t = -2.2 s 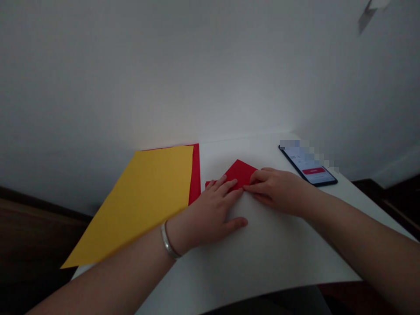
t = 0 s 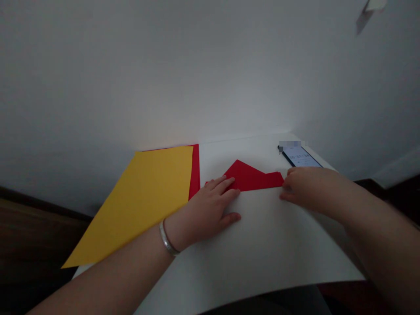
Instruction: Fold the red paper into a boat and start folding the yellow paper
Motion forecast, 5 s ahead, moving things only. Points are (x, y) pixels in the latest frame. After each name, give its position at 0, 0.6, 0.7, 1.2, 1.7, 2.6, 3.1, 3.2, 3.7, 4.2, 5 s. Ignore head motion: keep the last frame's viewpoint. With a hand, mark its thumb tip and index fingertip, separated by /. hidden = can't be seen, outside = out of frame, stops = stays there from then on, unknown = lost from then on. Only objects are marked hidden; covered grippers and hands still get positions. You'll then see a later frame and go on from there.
folded red paper: (242, 178) (242, 178) (243, 178) (240, 177) (238, 176) (243, 166) (243, 169) (243, 169) (243, 171) (247, 170) (252, 166)
left hand: (238, 217)/(240, 193) (238, 217)/(238, 193) (239, 218)/(239, 192) (227, 193)/(218, 178) (225, 190)/(222, 186) (229, 185)/(229, 162) (233, 192)/(237, 187) (232, 191)/(236, 185) (234, 200)/(234, 186) (233, 206)/(234, 195) (231, 196)/(227, 198)
right hand: (281, 194)/(291, 195) (273, 183)/(290, 188) (267, 176)/(275, 176) (250, 187)/(242, 178) (252, 181)/(241, 167) (249, 182)/(241, 180) (246, 184)/(241, 184) (247, 185)/(243, 186) (252, 190)/(247, 191) (239, 203)/(233, 197) (243, 193)/(244, 194)

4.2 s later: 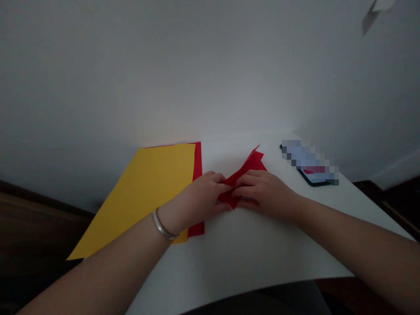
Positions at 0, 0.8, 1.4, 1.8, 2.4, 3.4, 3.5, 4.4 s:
folded red paper: (245, 171) (250, 167) (252, 168) (253, 168) (252, 167) (250, 172) (250, 171) (251, 180)
left hand: (230, 206)/(232, 195) (229, 197)/(225, 198) (225, 193)/(223, 196) (228, 217)/(229, 205) (226, 217)/(221, 214) (229, 217)/(229, 206) (230, 218)/(229, 207) (239, 222)/(238, 206)
right hand: (237, 203)/(231, 197) (241, 193)/(242, 194) (238, 192)/(241, 193) (239, 192)/(242, 193) (241, 190)/(243, 193) (251, 198)/(239, 200) (252, 196)/(242, 201) (262, 172)/(262, 164)

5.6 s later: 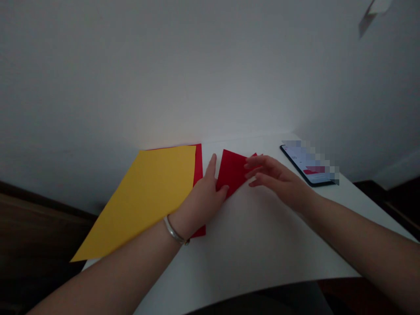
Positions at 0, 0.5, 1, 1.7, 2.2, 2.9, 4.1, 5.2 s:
folded red paper: (232, 171) (226, 162) (216, 173) (215, 179) (216, 179) (216, 180) (216, 181) (240, 189)
left hand: (226, 185)/(215, 156) (229, 179)/(240, 168) unknown
right hand: (254, 177)/(245, 163) (244, 206)/(232, 178) (246, 193)/(246, 191) (253, 194)/(252, 196) (252, 192)/(254, 194) (255, 188)/(254, 186) (253, 191)/(248, 174) (255, 181)/(245, 163)

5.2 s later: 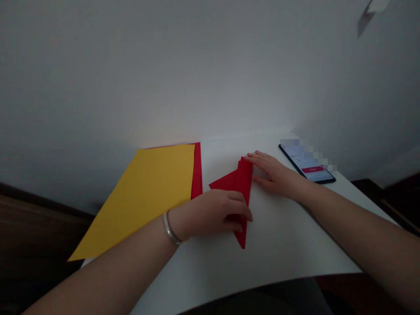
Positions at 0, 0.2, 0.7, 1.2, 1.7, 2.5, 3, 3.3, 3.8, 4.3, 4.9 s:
folded red paper: (238, 185) (240, 187) (242, 202) (243, 202) (242, 175) (240, 180) (234, 177) (229, 174) (228, 173) (224, 174) (223, 174)
left hand: (241, 229)/(249, 224) (241, 234)/(258, 227) (234, 233)/(229, 174) (231, 227)/(234, 170) (214, 176)/(218, 176) (229, 194)/(238, 189) (240, 206)/(243, 188) (244, 209)/(247, 190) stops
right hand: (253, 177)/(243, 160) (252, 179)/(244, 163) (261, 183)/(254, 172) (267, 188)/(267, 188) (262, 173)/(264, 173) (257, 182)/(255, 181) (259, 183)/(258, 184) (257, 182)/(255, 183) (255, 181)/(256, 181) (263, 191)/(257, 191) (266, 193)/(261, 190)

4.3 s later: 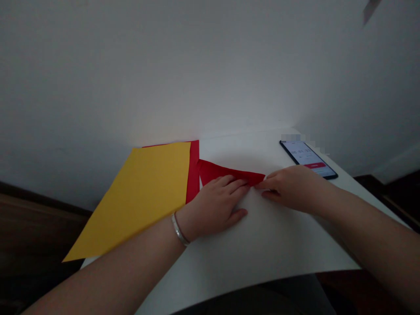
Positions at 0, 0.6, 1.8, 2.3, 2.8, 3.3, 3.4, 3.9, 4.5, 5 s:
folded red paper: (223, 173) (222, 173) (224, 183) (225, 182) (228, 187) (228, 179) (232, 168) (243, 159) (233, 175) (236, 175)
left hand: (247, 212)/(250, 187) (247, 211)/(249, 189) (205, 170)/(214, 159) (200, 169)/(204, 163) (206, 165)/(205, 169) (202, 166)/(205, 159) (202, 164)/(205, 158) (209, 162)/(211, 161) (205, 183)/(207, 183) (221, 193)/(230, 188)
right hand: (264, 191)/(258, 190) (268, 193)/(262, 189) (254, 194)/(244, 184) (252, 191)/(246, 183) (249, 197)/(245, 177) (255, 184)/(241, 174) (258, 177)/(248, 174) (262, 167)/(256, 160) (260, 174)/(255, 162) (266, 172)/(263, 169)

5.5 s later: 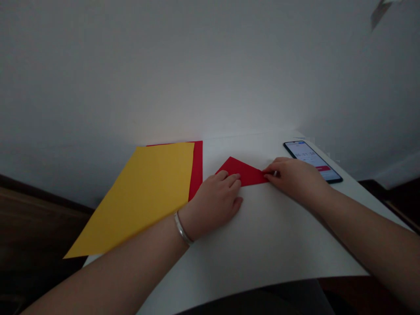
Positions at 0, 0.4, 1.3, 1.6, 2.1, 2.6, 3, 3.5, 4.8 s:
folded red paper: (238, 171) (237, 171) (233, 165) (233, 165) (232, 165) (241, 172) (236, 172) (248, 148) (242, 167)
left hand: (242, 198)/(243, 183) (244, 197)/(248, 182) (257, 196)/(261, 173) (258, 195)/(259, 175) (258, 194)/(258, 175) (237, 187)/(240, 165) (224, 179)/(221, 182) (227, 166)/(227, 166) (235, 177)/(239, 140)
right hand: (268, 174)/(264, 175) (263, 177)/(259, 176) (266, 179)/(263, 183) (270, 181)/(270, 185) (267, 182)/(268, 180) unknown

